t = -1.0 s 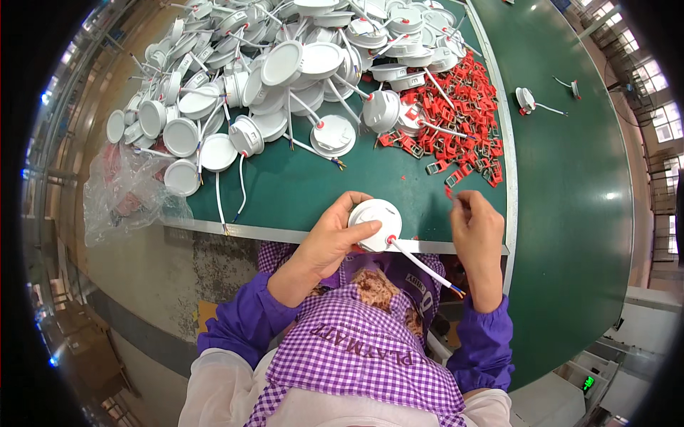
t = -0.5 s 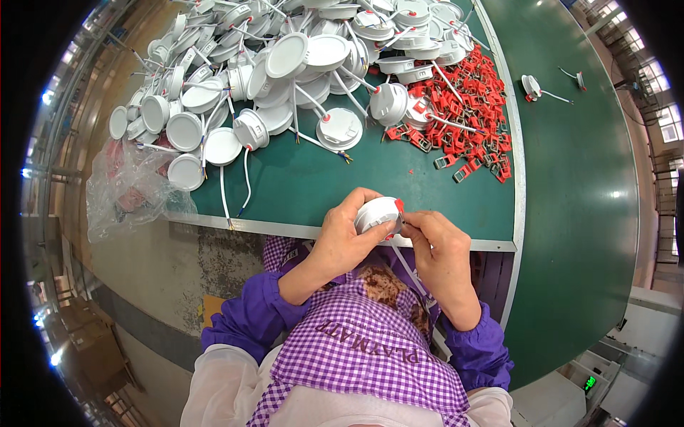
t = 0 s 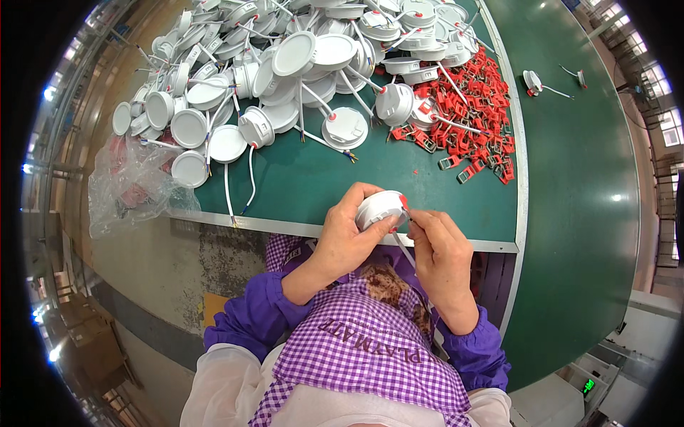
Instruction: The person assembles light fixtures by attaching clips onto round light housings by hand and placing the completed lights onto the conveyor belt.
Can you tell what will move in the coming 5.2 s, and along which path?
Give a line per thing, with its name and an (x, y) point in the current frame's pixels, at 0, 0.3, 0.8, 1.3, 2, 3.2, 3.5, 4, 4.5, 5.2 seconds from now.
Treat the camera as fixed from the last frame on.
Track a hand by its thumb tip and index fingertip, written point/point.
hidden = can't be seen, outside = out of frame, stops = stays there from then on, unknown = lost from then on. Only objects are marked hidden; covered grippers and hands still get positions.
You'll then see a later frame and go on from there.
round white light housing with cable: (381, 211) (384, 216) (386, 214) (379, 225) (584, 198) (600, 150) stops
round white light housing with cable: (294, 53) (294, 53) (294, 53) (294, 53) (294, 53) (307, 107) (147, 95) (369, 176) (373, 177) (374, 191)
red spring clip: (469, 173) (469, 173) (469, 173) (469, 173) (469, 173) (393, 175) (362, 164) (398, 168) (400, 168) (403, 179)
left hand: (395, 221)/(387, 200) (395, 223)/(389, 203) (394, 220)/(387, 199) (402, 235)/(397, 208) (340, 87)/(314, 34) (317, 107)/(305, 95) (187, 105)/(154, 90) (366, 173)/(361, 163) (383, 183)/(371, 163) (385, 199)/(375, 178)
right hand: (416, 225)/(416, 212) (417, 227)/(413, 211) (414, 232)/(409, 214) (412, 234)/(422, 202) (567, 213)/(581, 201) (397, 184)/(399, 176) (373, 168)/(374, 164) (409, 182)/(412, 171) (406, 193)/(407, 180) (406, 201)/(408, 187)

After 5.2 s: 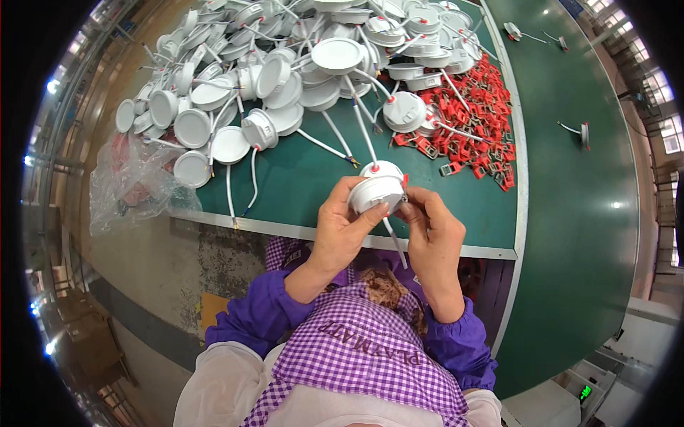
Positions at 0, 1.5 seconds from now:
round white light housing with cable: (376, 196) (391, 210)
red spring clip: (450, 169) (423, 203)
left hand: (387, 205)/(378, 184) (394, 217)/(391, 195)
right hand: (407, 207)/(410, 193) (436, 207)/(439, 197)

